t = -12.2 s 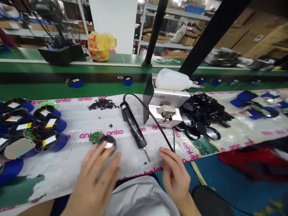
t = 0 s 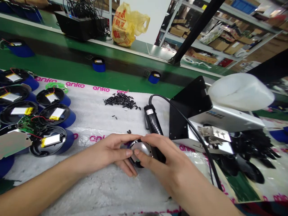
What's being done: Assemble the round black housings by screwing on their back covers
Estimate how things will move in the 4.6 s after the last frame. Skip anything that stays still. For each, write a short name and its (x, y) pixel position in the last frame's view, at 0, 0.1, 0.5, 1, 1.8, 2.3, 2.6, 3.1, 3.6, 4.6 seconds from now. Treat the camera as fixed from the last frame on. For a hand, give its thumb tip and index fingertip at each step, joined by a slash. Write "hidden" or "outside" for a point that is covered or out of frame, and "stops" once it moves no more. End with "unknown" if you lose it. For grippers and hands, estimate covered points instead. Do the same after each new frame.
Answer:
black electric screwdriver: (154, 126) (154, 126) (154, 126) (154, 126) (154, 126) (154, 126) (154, 126) (154, 126) (154, 126) (159, 141)
round black back cover: hidden hidden hidden hidden hidden (278, 202) (203, 206) (164, 165) (151, 162) (142, 157)
round green and grey circuit board: (142, 150) (142, 151) (141, 152) (139, 153) (142, 154) (143, 154) (142, 155) (141, 155) (141, 156) hidden
right hand: (149, 162)/(135, 155) (148, 162)/(134, 155) (153, 161)/(138, 152) (146, 159)/(138, 153) (264, 170)/(246, 154) outside (176, 208)/(179, 168) (157, 180)/(163, 152) (148, 173)/(149, 144) (160, 154)/(157, 135)

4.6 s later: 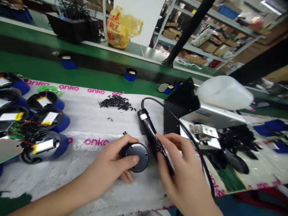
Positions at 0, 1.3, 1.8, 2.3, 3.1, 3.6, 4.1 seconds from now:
round blue and black housing with battery: (135, 157) (161, 155) stops
black electric screwdriver: (154, 140) hidden (261, 179) outside (285, 142) (256, 143) (265, 132)
round black back cover: (138, 157) (164, 156) stops
left hand: (143, 155)/(141, 149) (172, 154)/(166, 150) (171, 155)/(167, 151) (174, 174)/(175, 147) (166, 177)/(170, 151) (171, 177)/(169, 156) (168, 178)/(170, 155)

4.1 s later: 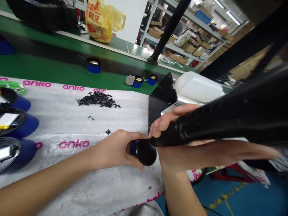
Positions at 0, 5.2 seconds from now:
round blue and black housing with battery: (144, 152) (144, 104)
white glue bottle: (199, 88) (208, 167)
round black back cover: (146, 152) (146, 101)
left hand: (148, 172)/(151, 149) (136, 183)/(139, 148)

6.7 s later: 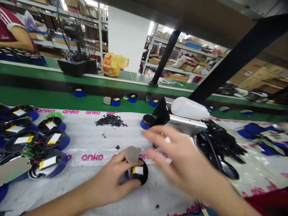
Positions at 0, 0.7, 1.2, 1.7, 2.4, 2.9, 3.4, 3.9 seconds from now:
round green and grey circuit board: (132, 155) (140, 155) (136, 160) (131, 160) (141, 165) (139, 161) (137, 164) (145, 166)
left hand: (138, 182)/(146, 167) (107, 127)/(110, 125) (118, 128)/(119, 130) (128, 144)/(128, 143) (133, 151)/(132, 151) (133, 152)/(132, 153) (133, 153)/(134, 152) (139, 194)/(143, 153)
right hand: (153, 145)/(145, 131) (151, 166)/(134, 153) (140, 169)/(131, 158) (135, 172)/(130, 156) (147, 154)/(143, 145) (141, 159)/(142, 154) (139, 171)/(140, 159) (147, 173)/(142, 157)

